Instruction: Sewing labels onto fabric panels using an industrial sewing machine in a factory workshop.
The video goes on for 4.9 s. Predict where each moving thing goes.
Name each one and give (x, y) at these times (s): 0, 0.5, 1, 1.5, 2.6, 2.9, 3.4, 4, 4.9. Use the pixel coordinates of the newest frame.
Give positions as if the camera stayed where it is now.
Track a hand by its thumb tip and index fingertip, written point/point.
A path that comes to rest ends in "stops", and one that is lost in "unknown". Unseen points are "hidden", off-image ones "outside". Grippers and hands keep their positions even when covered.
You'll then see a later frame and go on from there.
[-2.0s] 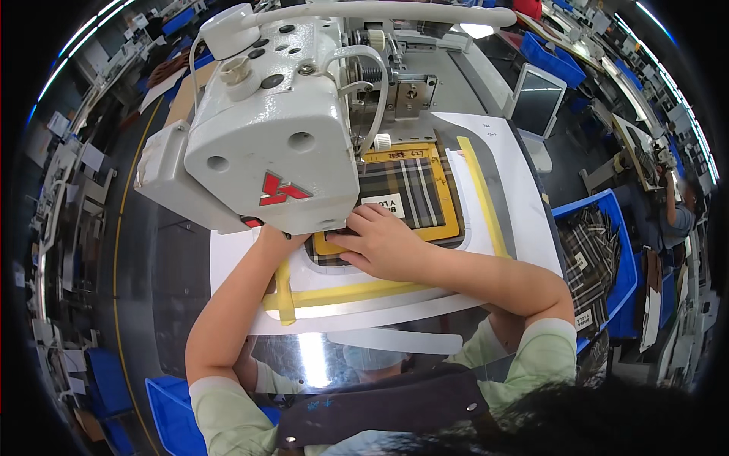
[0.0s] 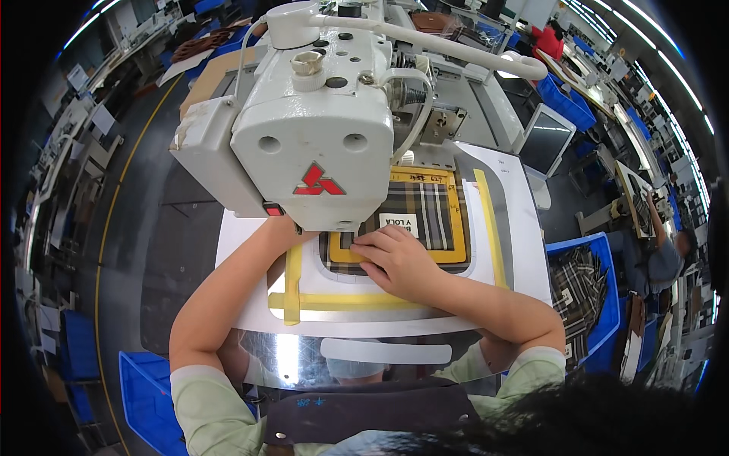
dark sewing thread: hidden hidden hidden hidden (359, 366) (405, 272) (375, 191) (362, 169) (321, 222)
left hand: (330, 212)/(345, 195) (297, 220)/(305, 204) (263, 156)/(263, 142) (286, 199)/(277, 181) (374, 320)/(370, 313) (407, 401)/(395, 388) (394, 384)/(380, 374) (387, 385)/(379, 376) (382, 376)/(405, 375)
right hand: (365, 265)/(357, 251) (361, 263)/(354, 244) (355, 271)/(345, 249) (384, 161)/(383, 131) (389, 432)/(369, 428) (437, 190)/(406, 187) (384, 177)/(371, 186) (368, 170)/(372, 178) (327, 224)/(324, 229)

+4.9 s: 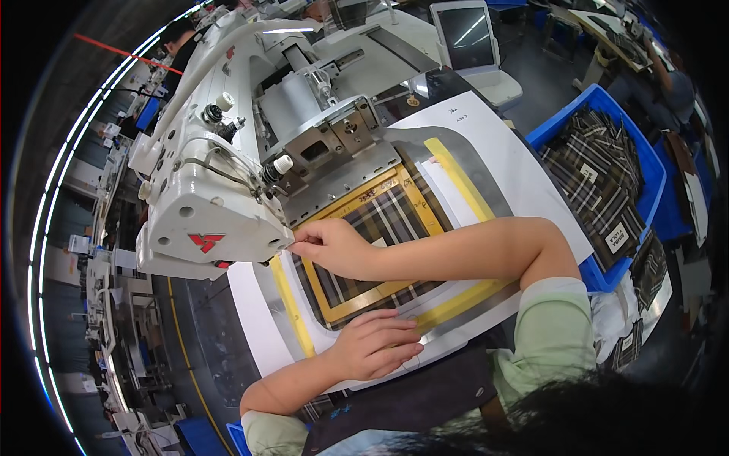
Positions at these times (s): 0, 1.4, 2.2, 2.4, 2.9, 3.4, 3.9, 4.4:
red and black thread snips: hidden hidden (551, 83) (517, 73) (397, 243) (385, 267) (340, 275) (375, 208)
dark sewing thread: (289, 245) (348, 260) (352, 249) (353, 245) (328, 236) (323, 263) (329, 261) (333, 263)
left hand: (404, 353)/(420, 345) (345, 266)/(343, 262) (355, 253)/(350, 250) (354, 250)/(349, 248) (331, 240)/(327, 238) (324, 266)/(321, 265) (327, 265)/(325, 264) (332, 268)/(331, 269)
right hand: (293, 245)/(297, 248) (509, 84)/(508, 68) outside outside (428, 176)/(419, 162) (399, 247)/(388, 245) (338, 250)/(359, 277) (384, 196)/(394, 205)

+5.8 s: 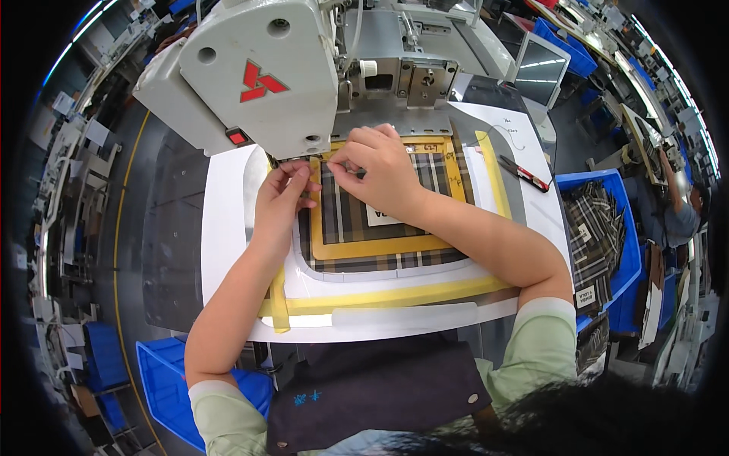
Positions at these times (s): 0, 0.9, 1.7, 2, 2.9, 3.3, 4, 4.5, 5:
left hand: (303, 167)/(307, 166) (304, 154)/(306, 149) unknown
right hand: (336, 164)/(342, 165) (329, 156)/(340, 156) (325, 156)/(337, 152) (324, 156)/(336, 151) (323, 169)/(330, 167) (330, 159)/(340, 158) (328, 157)/(341, 153) stops

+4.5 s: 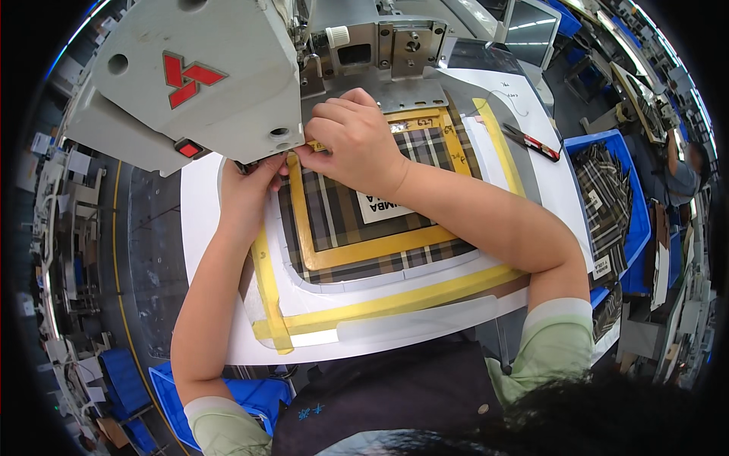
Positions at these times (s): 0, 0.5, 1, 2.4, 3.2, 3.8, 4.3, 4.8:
dark sewing thread: (293, 152) (293, 152) (290, 151) (288, 150) (284, 164) (295, 164) (300, 166) (297, 194)
left hand: (281, 149)/(280, 147) (279, 148)/(282, 146) (280, 147)/(280, 141) (276, 146)/(278, 142) (151, 108)/(160, 106) (137, 125)/(144, 124) (160, 100)/(165, 101) (284, 219)/(287, 200)
right hand: (302, 147)/(318, 139) (302, 147)/(318, 140) (301, 145)/(315, 136) (297, 145)/(308, 139) (299, 165)/(310, 163) (300, 165)/(308, 163) (308, 164)/(313, 158) (309, 194)/(314, 190)

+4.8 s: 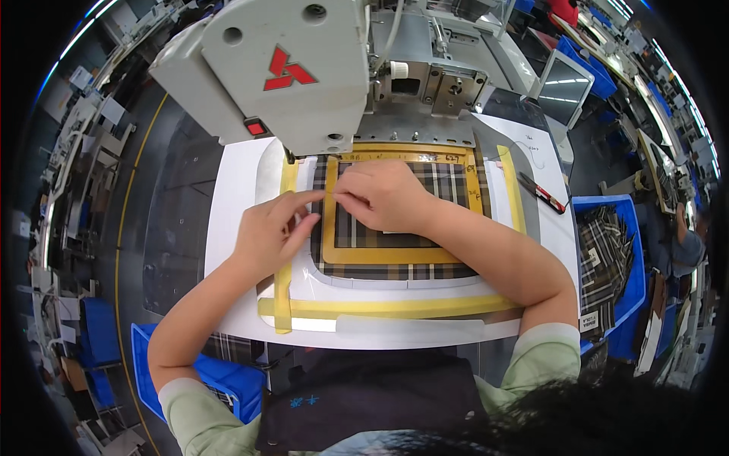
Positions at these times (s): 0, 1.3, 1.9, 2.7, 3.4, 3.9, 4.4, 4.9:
dark sewing thread: (330, 195) (340, 162) (343, 158) (341, 154) (339, 159) (342, 157) (341, 157) (340, 189)
left hand: (313, 214)/(319, 198) (318, 172)/(322, 173) (334, 154)/(333, 149) (331, 150)/(333, 144) (336, 155)/(330, 140) (336, 156)/(331, 141) (330, 156)/(326, 139) (330, 191)/(334, 182)
right hand: (342, 197)/(347, 195) (355, 160)/(362, 159) (353, 156)/(371, 160) (347, 152)/(364, 150) (353, 172)/(357, 164) (348, 154)/(356, 144) (345, 165)/(358, 162) (343, 208)/(349, 204)

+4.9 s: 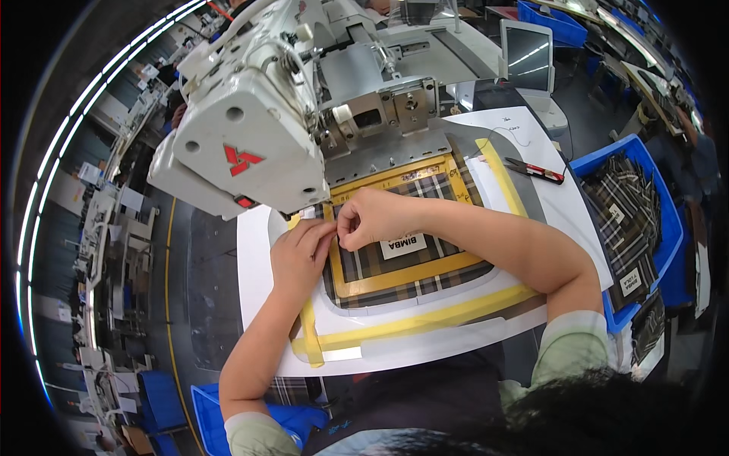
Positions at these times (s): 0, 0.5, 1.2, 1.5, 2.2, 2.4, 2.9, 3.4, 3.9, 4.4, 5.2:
dark sewing thread: (337, 230) (336, 221) (348, 237) (350, 237) (350, 234) (358, 261) (324, 241) (318, 249) (329, 243) (331, 241) (352, 232)
left hand: (330, 235)/(330, 226) (329, 225)/(329, 221) (357, 273)/(362, 268) (359, 274)/(364, 269) (351, 265)/(354, 260) (350, 263)/(351, 259) (322, 247)/(319, 242) (313, 253)/(313, 247) (324, 250)/(322, 244) (329, 247)/(327, 241) (350, 241)/(346, 238)
right hand: (342, 247)/(349, 242) (294, 128)/(292, 110) (330, 201)/(329, 194) (333, 199)/(333, 194) (346, 193)/(355, 195) (401, 281)/(412, 277) (546, 107)/(544, 103) (535, 111)/(533, 108) (543, 109)/(542, 105) (544, 105)/(542, 101) (364, 240)/(355, 221)

